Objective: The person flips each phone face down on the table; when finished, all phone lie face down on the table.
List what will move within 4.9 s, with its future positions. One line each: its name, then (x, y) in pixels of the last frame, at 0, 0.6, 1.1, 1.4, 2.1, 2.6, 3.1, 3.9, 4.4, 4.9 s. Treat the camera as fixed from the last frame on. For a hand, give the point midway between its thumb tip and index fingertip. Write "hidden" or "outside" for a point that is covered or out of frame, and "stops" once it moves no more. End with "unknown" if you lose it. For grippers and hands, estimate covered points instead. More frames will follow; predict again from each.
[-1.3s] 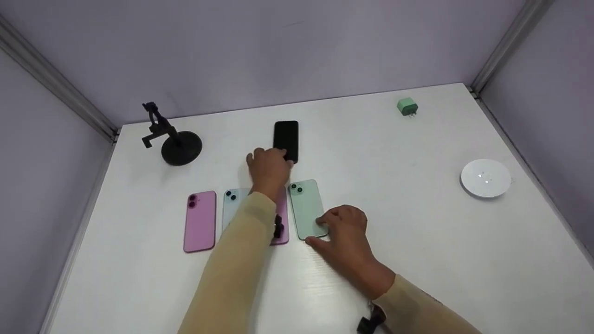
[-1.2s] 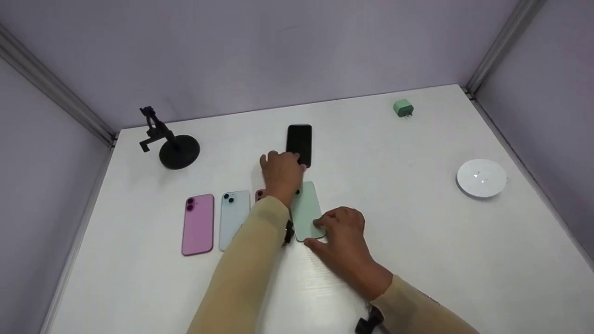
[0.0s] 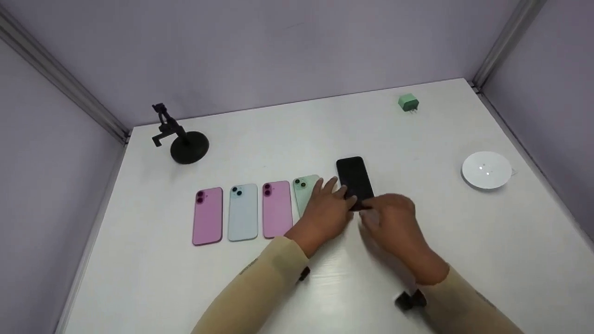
black phone: (355, 183) (361, 194) (358, 192) (357, 193) (359, 194) (356, 193) (355, 196) (346, 194) (346, 194) hidden
left hand: (353, 203) (358, 215) (356, 208) (354, 209) (355, 211) (360, 206) (365, 211) (352, 210) (343, 207) unknown
right hand: (360, 205) (368, 165) (364, 163) (361, 168) (358, 167) (355, 166) (350, 166) (345, 169) (348, 174) unknown

